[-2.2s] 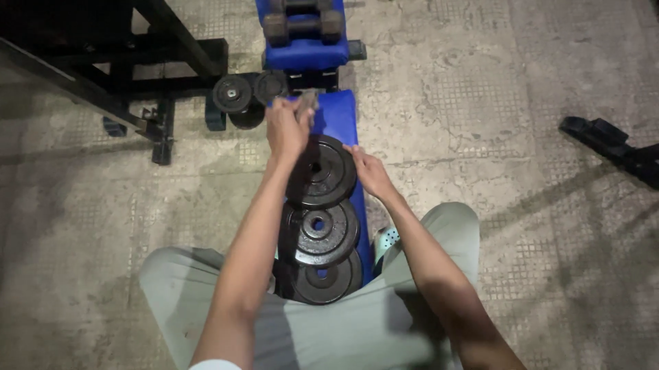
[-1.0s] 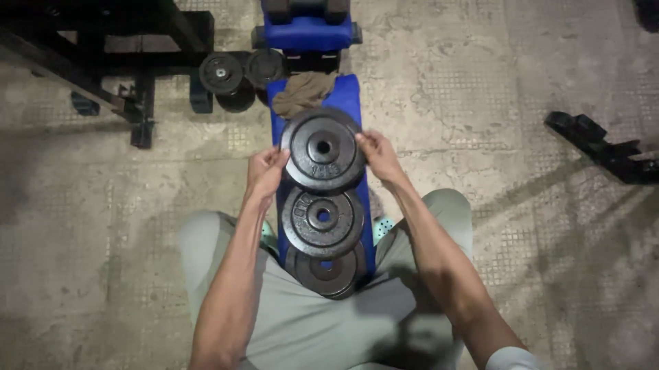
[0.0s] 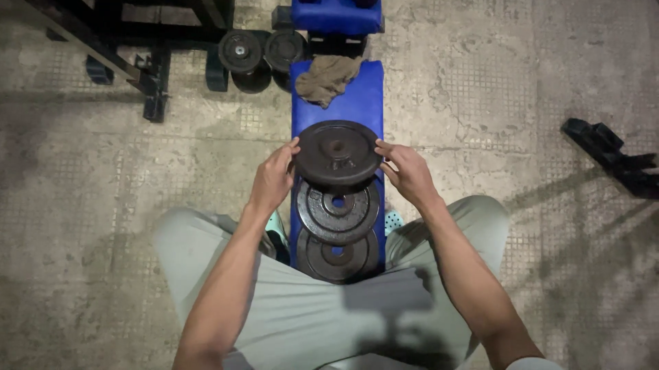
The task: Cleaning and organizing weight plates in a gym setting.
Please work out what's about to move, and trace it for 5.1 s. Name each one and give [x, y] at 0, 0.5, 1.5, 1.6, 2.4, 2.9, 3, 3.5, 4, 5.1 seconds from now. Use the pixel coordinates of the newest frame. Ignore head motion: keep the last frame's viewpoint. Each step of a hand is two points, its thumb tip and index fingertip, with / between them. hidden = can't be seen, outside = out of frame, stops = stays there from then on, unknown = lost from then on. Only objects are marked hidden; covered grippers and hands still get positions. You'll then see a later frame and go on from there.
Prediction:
brown cleaning cloth: [326, 79] [326, 79] [326, 79] [342, 72] [354, 130] [366, 128] [378, 134] [375, 175] [324, 147] [355, 123]
left hand: [291, 166]/[296, 143] [292, 169]/[298, 147] [304, 105]/[299, 83] [330, 92]/[317, 64] [349, 136]/[340, 108] [373, 140]/[371, 116] [379, 147]/[382, 128] [364, 189]/[378, 177] [308, 163]/[313, 142] [342, 135]/[352, 126]
right hand: [381, 166]/[378, 150] [381, 168]/[379, 154] [388, 145]/[383, 134] [378, 145]/[377, 132] [376, 143]/[377, 127] [390, 131]/[383, 114] [391, 130]/[384, 117] [389, 132]/[385, 125] [376, 145]/[375, 129] [376, 143]/[375, 127]

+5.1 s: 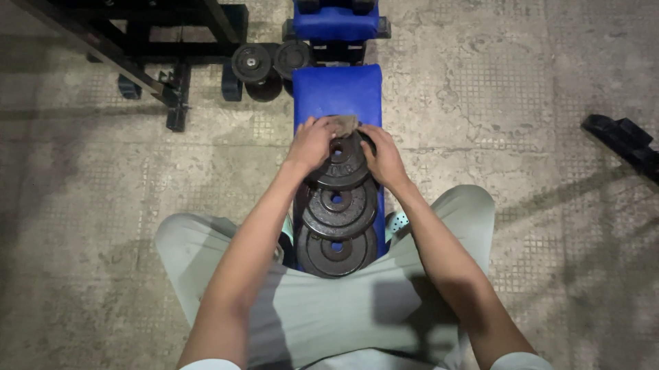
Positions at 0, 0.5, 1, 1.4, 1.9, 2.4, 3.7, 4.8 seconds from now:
brown cleaning cloth: [342, 125] [331, 158] [365, 136] [328, 120] [302, 161] [365, 173] [324, 113] [327, 86]
left hand: [331, 137]/[340, 129] [323, 178]/[330, 166] [363, 145]/[369, 135] [327, 121]/[329, 111] [292, 148]/[290, 154] [371, 198]/[370, 172] [322, 108]/[321, 100] [329, 100]/[319, 83]
right hand: [362, 143]/[361, 128] [362, 141]/[360, 127] [380, 133]/[380, 124] [376, 136]/[377, 128] [373, 133]/[374, 127] [383, 135]/[377, 129] [378, 134]/[376, 125] [366, 133]/[373, 123]

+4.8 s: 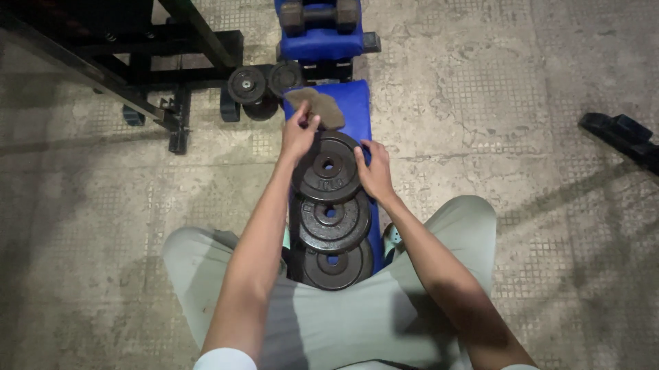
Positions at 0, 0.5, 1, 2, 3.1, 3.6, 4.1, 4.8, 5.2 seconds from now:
black 10 kg weight plate: [327, 165] [328, 160] [329, 163] [358, 158] outside outside outside outside outside
left hand: [320, 120]/[310, 104] [294, 151]/[290, 151] [292, 149]/[295, 159] [257, 105]/[272, 124] outside outside outside outside outside
right hand: [357, 150]/[363, 140] [353, 145]/[364, 142] [355, 147]/[364, 147] [450, 136]/[434, 167] outside outside outside outside outside

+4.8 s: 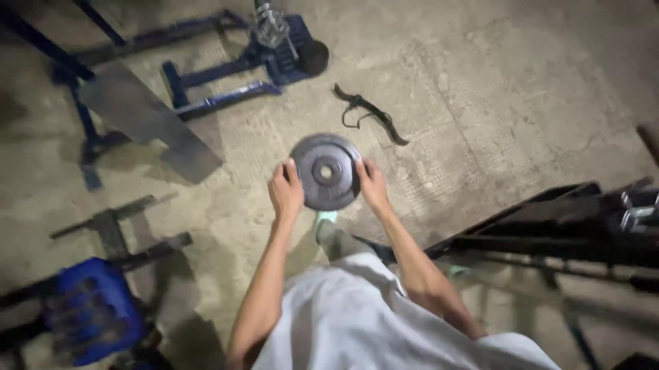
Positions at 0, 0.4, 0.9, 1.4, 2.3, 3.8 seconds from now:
black 10 kg weight plate: [325, 172] [338, 81] outside outside [325, 46] [313, 9]
left hand: [292, 160]/[292, 168] [308, 64]/[308, 79] outside outside [318, 59]/[318, 60] [305, 13]/[300, 23]
right hand: [359, 163]/[357, 168] [360, 70]/[362, 76] outside outside [326, 27]/[327, 27] [310, 11]/[306, 9]

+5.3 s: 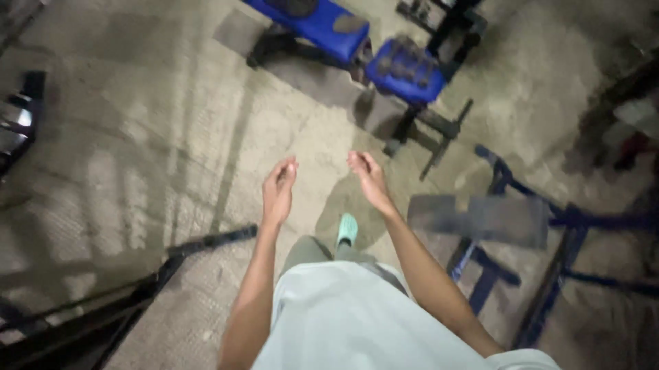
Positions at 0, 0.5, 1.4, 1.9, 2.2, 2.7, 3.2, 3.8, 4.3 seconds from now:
black 10 kg weight plate: [298, 4] [298, 4] [298, 4] [298, 4] [298, 4] [299, 17] [298, 35] [310, 19] [350, 30]
left hand: [291, 167]/[292, 159] [249, 49]/[252, 51] outside outside outside [286, 21]/[281, 29] [279, 32]/[276, 48] outside/[299, 11] [365, 1]/[361, 14]
right hand: [355, 158]/[350, 155] [301, 56]/[302, 62] outside outside [315, 1]/[325, 5] outside [314, 9]/[314, 16] [333, 13]/[332, 22] [361, 45]/[360, 57]

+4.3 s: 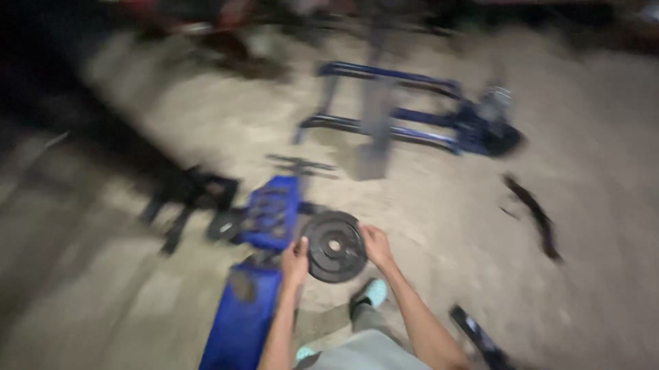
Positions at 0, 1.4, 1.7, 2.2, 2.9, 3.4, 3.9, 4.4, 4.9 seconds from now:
black 10 kg weight plate: [334, 247] [579, 141] [592, 122] [605, 82] [580, 114] [529, 141] [517, 142] [515, 144] [509, 145]
left hand: [306, 240]/[306, 245] [571, 119]/[556, 126] [588, 97]/[572, 108] [598, 62]/[585, 75] [571, 109]/[563, 116] [524, 141]/[515, 142] [511, 143]/[505, 143] [512, 147]/[506, 147] [508, 147]/[502, 149]
right hand: [361, 225]/[359, 228] [628, 135]/[617, 144] [638, 111]/[628, 126] [641, 66]/[634, 81] [593, 95]/[594, 100] [538, 129]/[541, 132] [528, 127]/[529, 130] [524, 130]/[525, 130] [520, 133]/[522, 134]

